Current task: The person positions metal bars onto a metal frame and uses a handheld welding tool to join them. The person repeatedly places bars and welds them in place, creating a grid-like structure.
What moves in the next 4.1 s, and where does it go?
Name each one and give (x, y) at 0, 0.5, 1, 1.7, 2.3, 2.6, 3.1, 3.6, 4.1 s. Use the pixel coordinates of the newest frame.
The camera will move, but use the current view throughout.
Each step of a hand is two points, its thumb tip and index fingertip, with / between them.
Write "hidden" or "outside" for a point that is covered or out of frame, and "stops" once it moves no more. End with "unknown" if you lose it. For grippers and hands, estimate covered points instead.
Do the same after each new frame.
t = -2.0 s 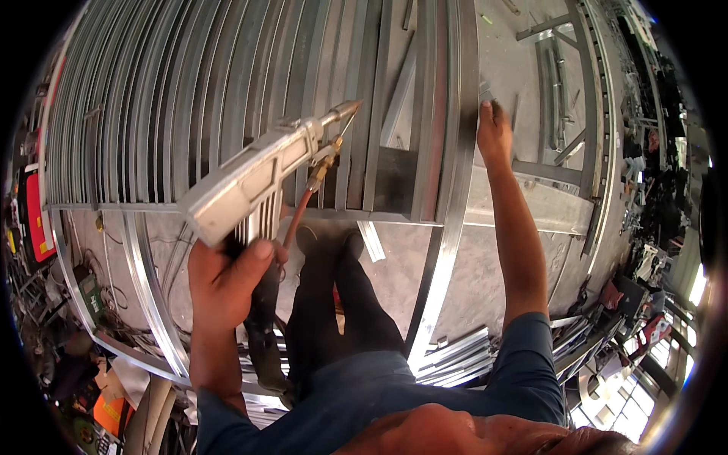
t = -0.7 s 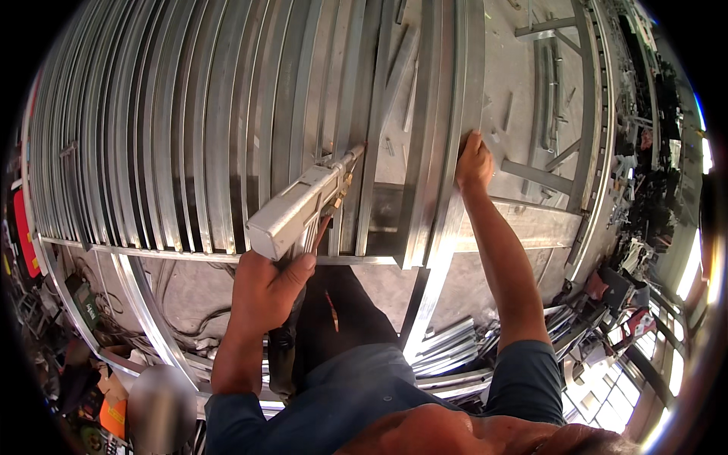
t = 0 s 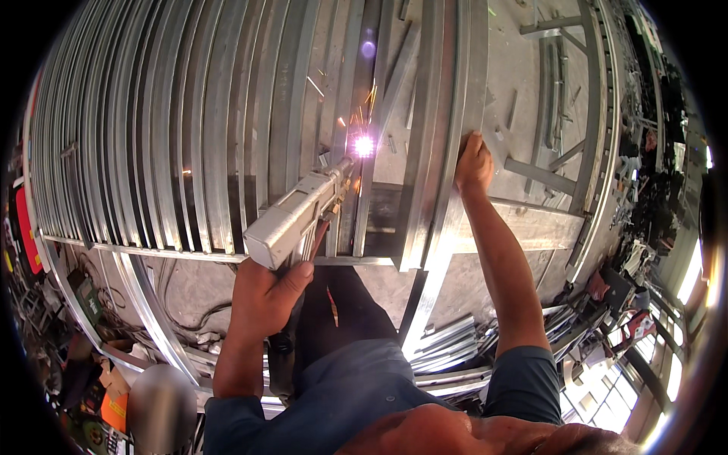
silver handheld welding gun: (296, 216) (299, 221) (299, 223) (298, 228) (298, 233) (257, 247) (174, 241) (170, 219) (186, 206)
left hand: (307, 264)/(305, 242) (307, 269)/(304, 238) (308, 274)/(305, 246) (308, 278)/(304, 248) (306, 287)/(300, 260) (270, 308)/(251, 267) (200, 282)/(161, 258) (193, 254)/(165, 226) (209, 241)/(182, 222)

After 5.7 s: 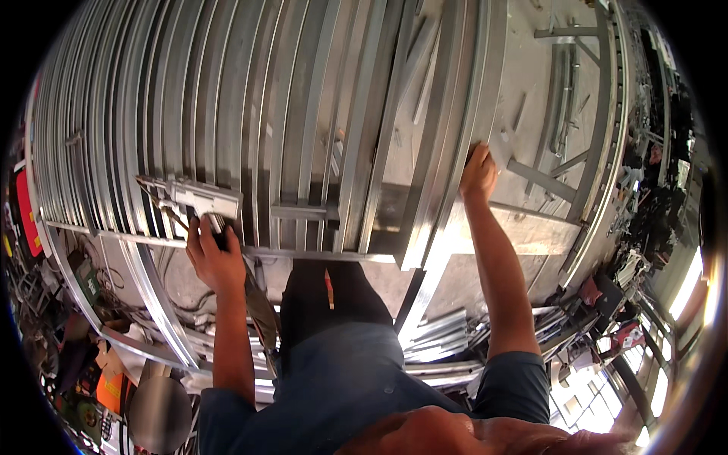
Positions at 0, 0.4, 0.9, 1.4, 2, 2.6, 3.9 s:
right hand: (483, 143)/(471, 153) (480, 144)/(469, 152) (477, 144)/(465, 152) (471, 144)/(460, 155) (466, 142)/(458, 152) (469, 142)/(461, 151) (476, 141)/(465, 149)

